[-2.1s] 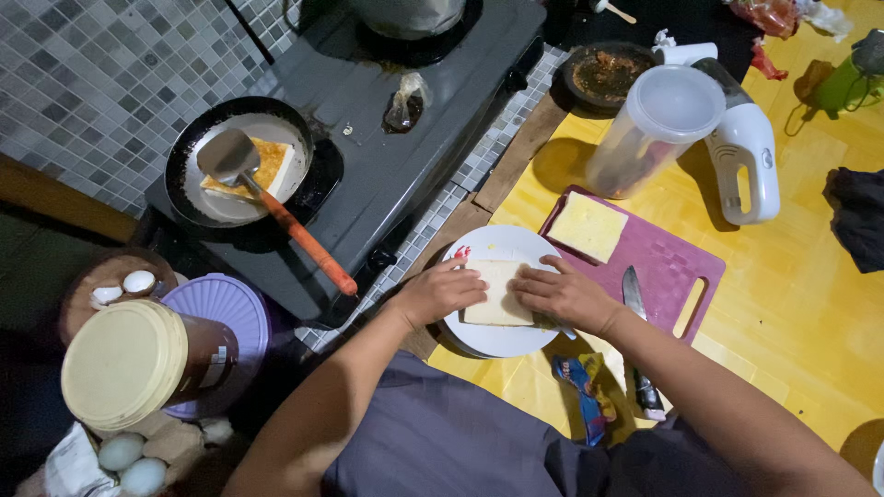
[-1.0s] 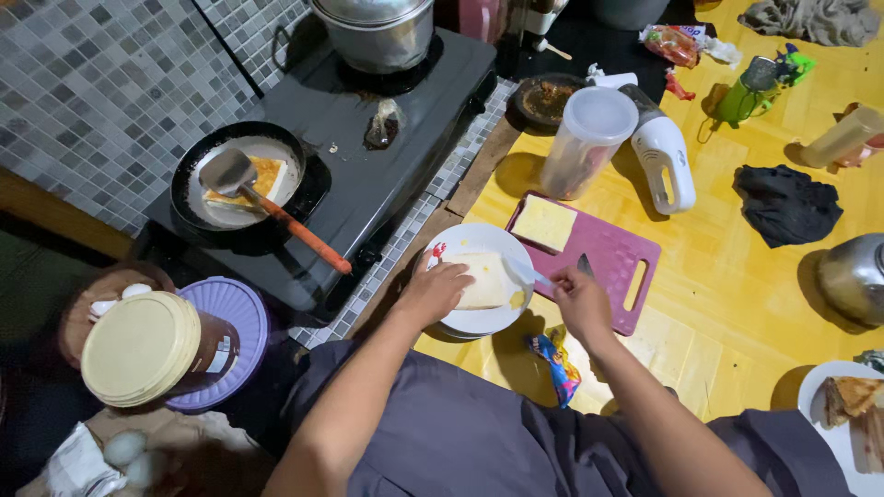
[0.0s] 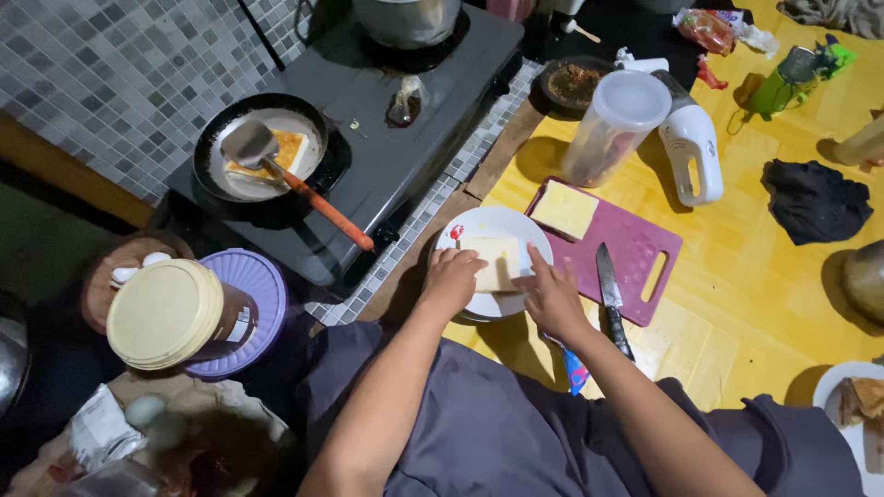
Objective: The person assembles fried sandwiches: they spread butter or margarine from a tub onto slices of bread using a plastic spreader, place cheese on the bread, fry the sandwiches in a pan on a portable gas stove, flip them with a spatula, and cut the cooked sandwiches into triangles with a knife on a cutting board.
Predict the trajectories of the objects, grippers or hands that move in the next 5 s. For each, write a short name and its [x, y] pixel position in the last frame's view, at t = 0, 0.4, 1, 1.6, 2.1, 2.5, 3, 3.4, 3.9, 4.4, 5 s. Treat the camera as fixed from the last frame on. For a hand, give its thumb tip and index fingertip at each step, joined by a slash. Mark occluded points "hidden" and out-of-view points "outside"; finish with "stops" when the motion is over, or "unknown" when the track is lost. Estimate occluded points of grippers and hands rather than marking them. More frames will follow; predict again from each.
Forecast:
white plastic spreader: [525, 258] [525, 258] [525, 258] [525, 258] [525, 258] [525, 258] [525, 258] [521, 270] [541, 261] [551, 251] [515, 276]
blue and yellow margarine packet: [573, 367] [573, 367] [580, 287] [490, 292] [501, 299] [505, 297] [511, 293] [448, 278] [464, 271] stops
left hand: [468, 274]/[485, 264] [474, 279]/[483, 268] [536, 309]/[533, 285] [495, 285]/[507, 273] [501, 278]/[503, 278] [522, 295]/[522, 282] [527, 296]/[520, 282] [473, 270]/[451, 252] [476, 266]/[468, 254] [464, 276]/[449, 262] [462, 281]/[453, 263]
right hand: [529, 298]/[531, 246] [562, 328]/[591, 306] [591, 292]/[591, 290] [496, 293]/[490, 301] [493, 338]/[511, 300] [505, 328]/[509, 327] [504, 329]/[505, 322] [532, 297]/[541, 296] [527, 295]/[537, 285] [542, 293]/[544, 272] [517, 307]/[510, 290]

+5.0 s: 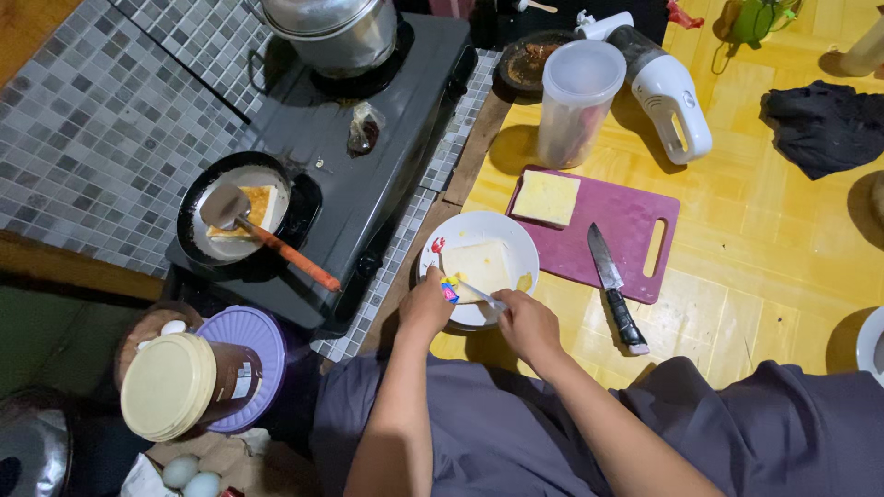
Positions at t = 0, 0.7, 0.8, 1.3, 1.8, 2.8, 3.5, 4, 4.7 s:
white plastic spreader: [479, 293] [474, 290] [476, 293] [524, 255] [506, 277] [510, 271] [485, 280] [498, 275] [496, 275]
blue and yellow margarine packet: [450, 290] [443, 303] [445, 302] [517, 348] [541, 354] stops
left hand: [449, 295]/[438, 278] [453, 315]/[435, 284] [453, 314]/[436, 282] [512, 363]/[512, 331] [547, 356]/[528, 328] [470, 300]/[443, 290] [460, 305]/[444, 284] stops
right hand: [505, 314]/[496, 297] [507, 309]/[492, 293] [508, 309]/[495, 297] [555, 282]/[542, 269] [534, 293]/[518, 284] [536, 290]/[527, 285] [514, 295]/[500, 281] [532, 291]/[519, 276] [525, 298]/[510, 283]

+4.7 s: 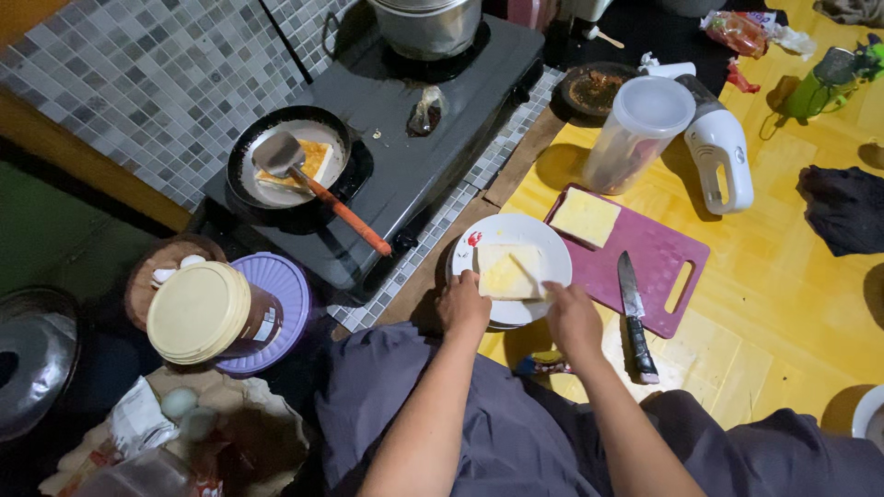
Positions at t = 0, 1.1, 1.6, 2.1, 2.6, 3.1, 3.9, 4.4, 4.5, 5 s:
white plastic spreader: [530, 276] [508, 283] [506, 289] [513, 290] [512, 273] [545, 271] [541, 298] [525, 303] [513, 311] [525, 288]
right hand: [556, 303]/[544, 286] [542, 298]/[528, 285] [539, 304]/[525, 292] [547, 303]/[537, 291] [541, 296]/[531, 277] [569, 293]/[559, 274] [574, 327]/[559, 308] [553, 336]/[539, 314] [552, 337]/[537, 314] [554, 324]/[544, 303]

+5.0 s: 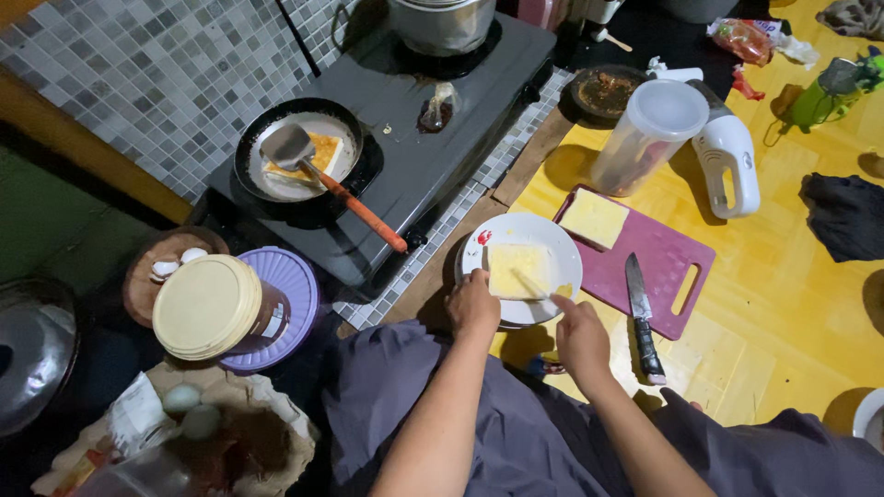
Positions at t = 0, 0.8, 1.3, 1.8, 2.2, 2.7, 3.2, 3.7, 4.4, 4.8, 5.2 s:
white plastic spreader: [533, 287] [570, 282] [556, 270] [552, 296] [559, 260] [558, 262] [560, 289] [559, 290] [540, 298] [517, 295] [531, 298]
right hand: [562, 323]/[552, 302] [593, 308]/[585, 292] [581, 295]/[571, 279] [591, 308]/[577, 299] [591, 270]/[575, 260] [600, 274]/[583, 261] [600, 291]/[588, 283] [597, 295]/[588, 288] [587, 309]/[572, 298] [557, 311]/[539, 298] [569, 309]/[556, 300]

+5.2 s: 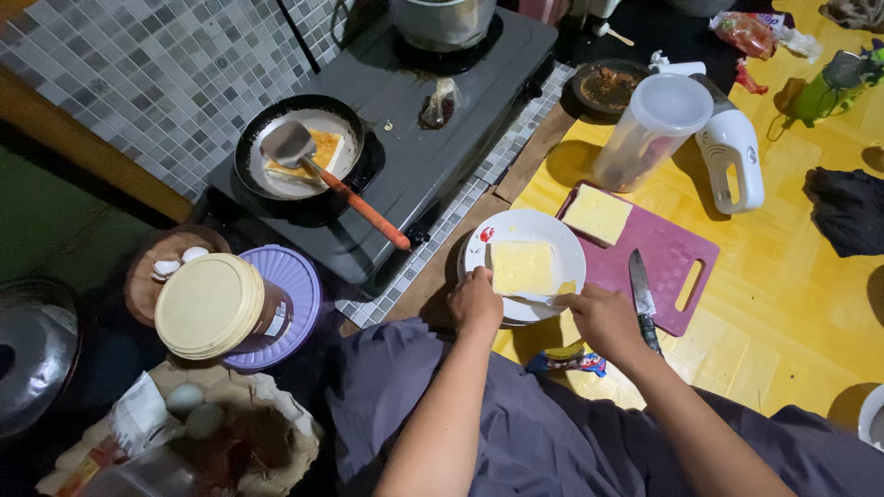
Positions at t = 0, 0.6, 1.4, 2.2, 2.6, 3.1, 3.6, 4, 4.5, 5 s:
white plastic spreader: [535, 297] [532, 259] [525, 260] [568, 279] [568, 279] [555, 282] [511, 255] [512, 284] [570, 270] [492, 278]
left hand: [490, 290]/[488, 274] [495, 293]/[488, 275] [490, 291]/[487, 275] [494, 292]/[488, 275] [490, 289]/[487, 275] [493, 281]/[483, 269] [487, 275]/[476, 258] [490, 275]/[476, 259] [492, 277]/[479, 260] [499, 272]/[492, 266]
right hand: [574, 307]/[560, 299] [557, 271]/[558, 267] [550, 272]/[553, 273] [581, 280]/[585, 280] [587, 285]/[590, 286] [595, 292]/[598, 290] [562, 289]/[549, 265] [567, 326]/[550, 299] [604, 303]/[605, 281] [501, 245]/[504, 216]

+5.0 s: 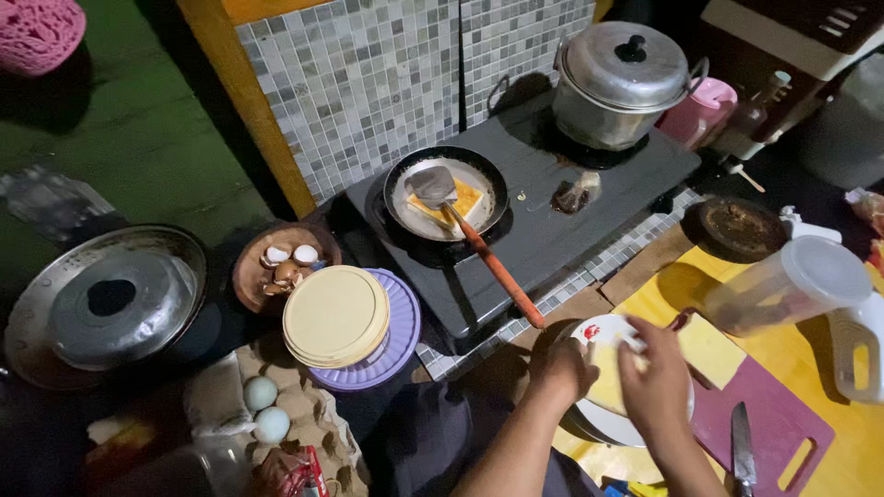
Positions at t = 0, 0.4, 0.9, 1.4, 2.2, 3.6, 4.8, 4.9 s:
white plastic spreader: [663, 397] [637, 393] stops
metal spatula with orange handle: [471, 237] [471, 229] [461, 240] [483, 213] [517, 233] [544, 211] [529, 202] [523, 212]
golden fried sandwich: [453, 203] [453, 203] [453, 197] [444, 207] [439, 201] [442, 200] [441, 176] [435, 188]
left hand: [595, 370]/[584, 360] [594, 348]/[592, 321] [595, 353]/[595, 319] [596, 367]/[582, 348] [594, 365]/[582, 349] [594, 364]/[582, 350] [589, 361]/[572, 350] [589, 361]/[573, 348]
right hand: [620, 348]/[632, 321] [506, 278]/[493, 248] [506, 285]/[496, 261] [525, 246]/[510, 228] [564, 273]/[547, 249] [613, 232]/[589, 206] [615, 221]/[604, 211] [595, 234]/[587, 220]

